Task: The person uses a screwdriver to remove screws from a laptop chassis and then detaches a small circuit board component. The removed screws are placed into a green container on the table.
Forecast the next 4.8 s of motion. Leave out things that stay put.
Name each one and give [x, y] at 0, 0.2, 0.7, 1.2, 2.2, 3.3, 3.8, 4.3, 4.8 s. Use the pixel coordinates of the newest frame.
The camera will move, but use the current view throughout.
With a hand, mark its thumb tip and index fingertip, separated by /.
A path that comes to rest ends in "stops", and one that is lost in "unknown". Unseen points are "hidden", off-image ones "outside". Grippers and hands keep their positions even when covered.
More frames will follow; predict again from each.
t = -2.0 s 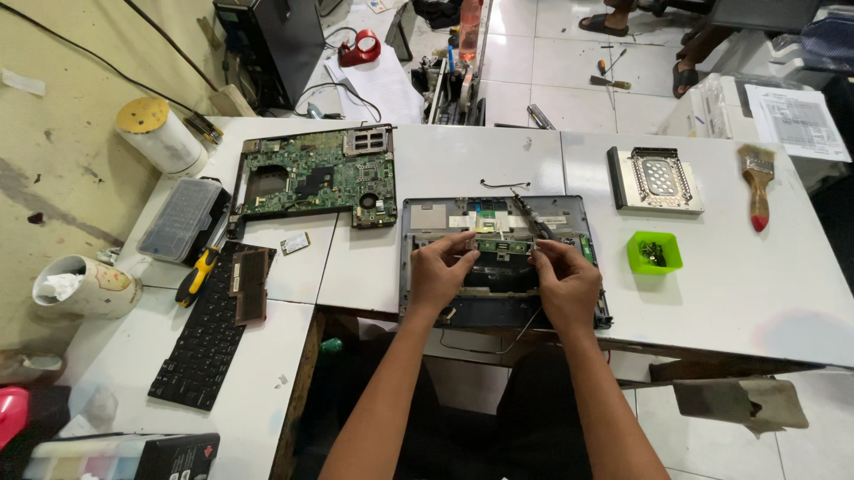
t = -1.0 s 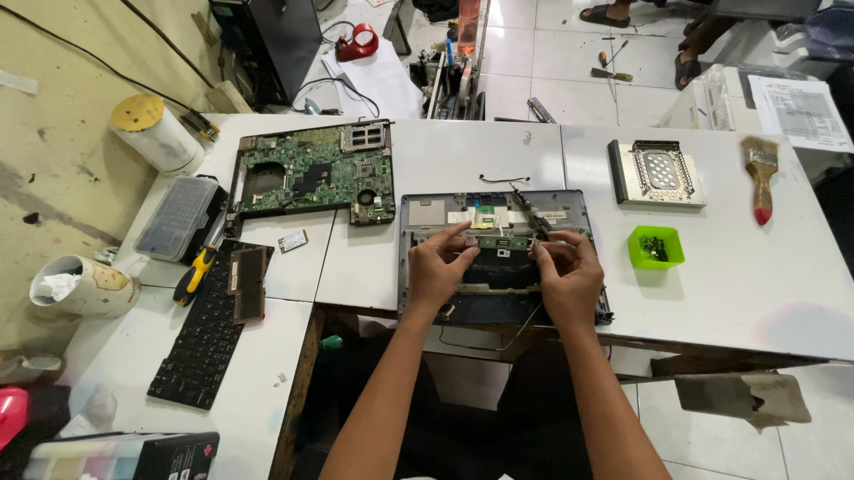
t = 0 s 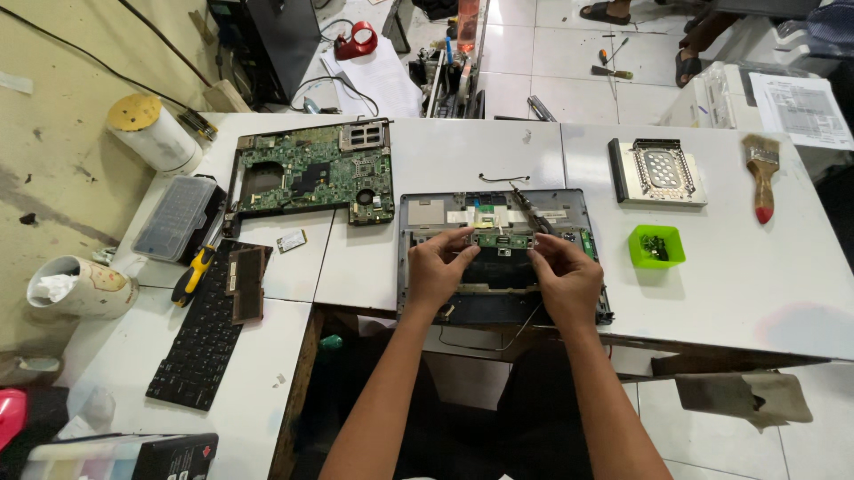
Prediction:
small narrow green circuit board: [504, 240] [504, 241] [504, 242] [505, 243] [504, 251] [502, 245] [487, 187] [490, 194] [491, 202]
left hand: [476, 247]/[472, 226] [477, 249]/[473, 226] [478, 250]/[475, 230] [478, 251]/[478, 241] [474, 257]/[475, 263] [487, 251]/[478, 234] [470, 196]/[467, 184] [471, 207]/[470, 198] [475, 204]/[474, 195]
right hand: [530, 252]/[538, 233] [531, 252]/[539, 231] [533, 253]/[539, 233] [532, 253]/[539, 240] [533, 257]/[538, 261] [528, 250]/[528, 253] [510, 191]/[506, 178] [506, 197]/[510, 181] [503, 212]/[508, 199]

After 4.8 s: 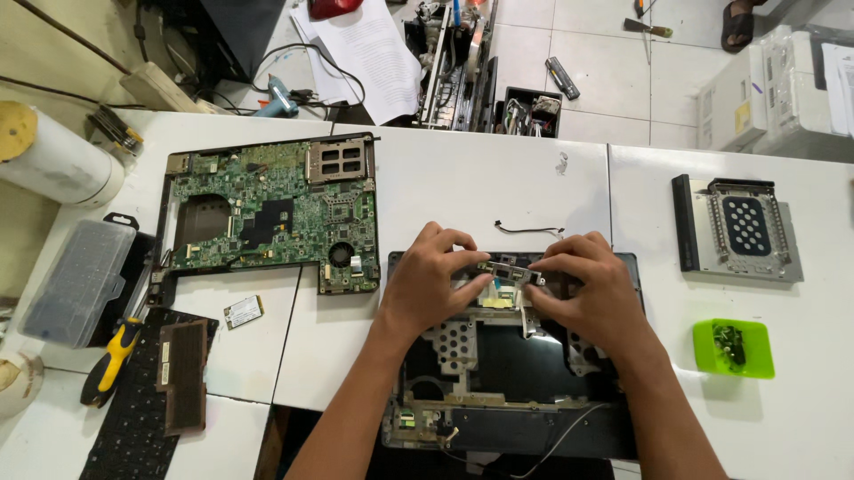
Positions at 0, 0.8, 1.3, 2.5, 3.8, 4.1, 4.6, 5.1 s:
small narrow green circuit board: [510, 272] [504, 263] [499, 260] [497, 257] [495, 261] [500, 260] stops
left hand: [487, 275]/[486, 260] [480, 272]/[475, 258] [477, 271]/[465, 252] [474, 265]/[462, 252] [455, 239]/[460, 236] [452, 243]/[461, 239] [461, 258]/[466, 248] [435, 250]/[459, 237]
right hand: [525, 289]/[534, 271] [530, 276]/[533, 255] [532, 274]/[532, 254] [527, 269]/[533, 249] [529, 268]/[533, 250] [536, 270]/[533, 248] stops

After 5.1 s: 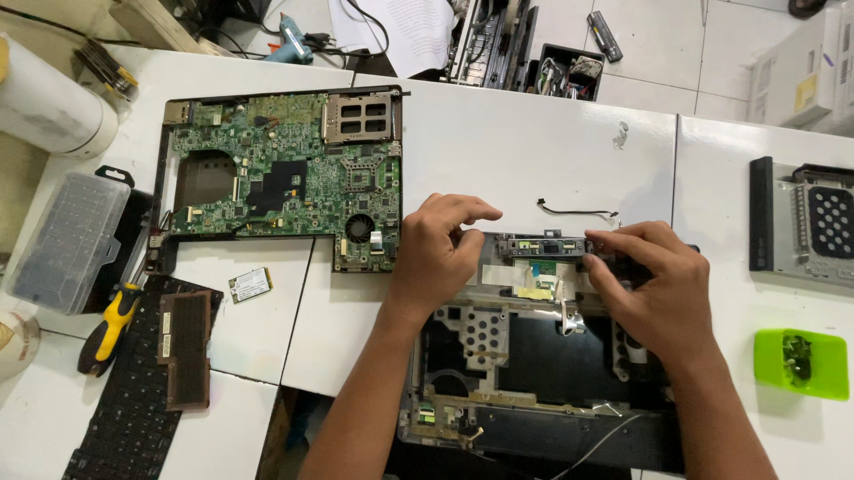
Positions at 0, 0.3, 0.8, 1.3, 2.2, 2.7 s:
small narrow green circuit board: [547, 245] [545, 248] [548, 250] [546, 251] [548, 266] [549, 262]
left hand: [469, 229]/[499, 216] [503, 249]/[509, 235] [507, 256]/[515, 241] [511, 251]/[511, 240] [517, 272]/[514, 257] [515, 265]/[515, 259]
right hand: [590, 258]/[590, 232] [587, 260]/[587, 235] [589, 261]/[588, 234] [585, 265]/[587, 251] [584, 276]/[586, 258] [590, 271]/[592, 260]

